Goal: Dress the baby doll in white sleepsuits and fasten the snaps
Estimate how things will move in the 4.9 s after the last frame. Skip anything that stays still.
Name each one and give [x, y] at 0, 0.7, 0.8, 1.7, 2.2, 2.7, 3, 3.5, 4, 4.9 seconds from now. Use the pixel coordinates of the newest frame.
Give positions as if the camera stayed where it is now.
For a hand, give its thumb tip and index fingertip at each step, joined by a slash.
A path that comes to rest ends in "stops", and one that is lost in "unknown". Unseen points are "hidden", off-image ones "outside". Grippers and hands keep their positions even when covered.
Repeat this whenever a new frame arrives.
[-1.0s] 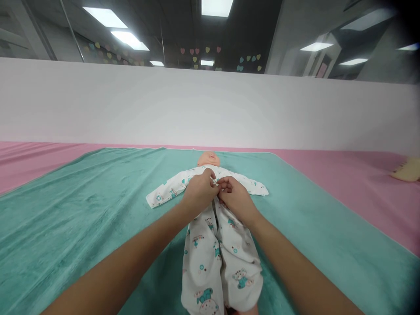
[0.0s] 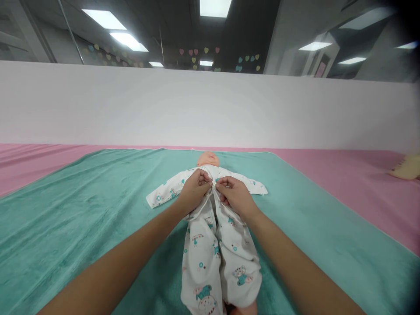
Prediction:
left hand: [212, 184]/[209, 181] [212, 185]/[214, 183] [211, 185]/[213, 184] [212, 193]/[209, 194] [222, 199]/[218, 199] [220, 199]/[217, 198] [220, 198]/[216, 198] [224, 200]/[218, 198] [223, 199]/[216, 198] [217, 195]/[213, 196]
right hand: [217, 184]/[217, 186] [219, 187]/[215, 188] [219, 187]/[215, 188] [221, 192]/[229, 202] [229, 203]/[226, 202] [230, 209]/[225, 202] [229, 201]/[229, 198] [222, 199]/[225, 196] [224, 195]/[234, 202] [216, 189]/[220, 198]

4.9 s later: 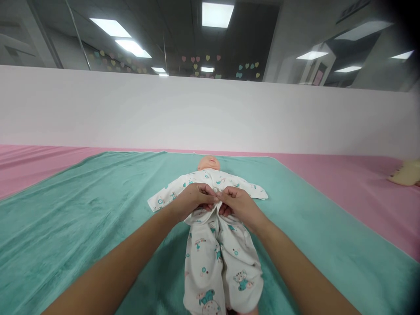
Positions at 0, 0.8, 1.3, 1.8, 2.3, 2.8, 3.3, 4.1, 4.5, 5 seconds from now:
right hand: [218, 193]/[222, 202] [220, 193]/[221, 202] [219, 200]/[221, 202] [218, 204]/[219, 203] stops

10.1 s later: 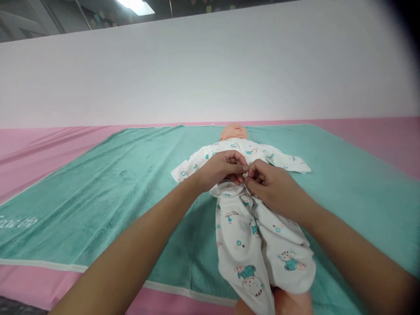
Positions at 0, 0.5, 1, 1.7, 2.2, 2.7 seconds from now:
white printed sleepsuit top: [247, 157] [246, 158] [246, 159] [246, 158] [246, 165] [240, 164]
left hand: [252, 169]/[247, 168] [252, 169]/[246, 168] [253, 169]/[246, 168] [253, 168]/[246, 167] [231, 159]/[237, 158] [213, 173]/[218, 163]
right hand: [249, 179]/[254, 184] [249, 180]/[253, 184] [250, 180]/[253, 184] [249, 179]/[254, 184] [273, 156]/[272, 158] [267, 180]/[263, 172]

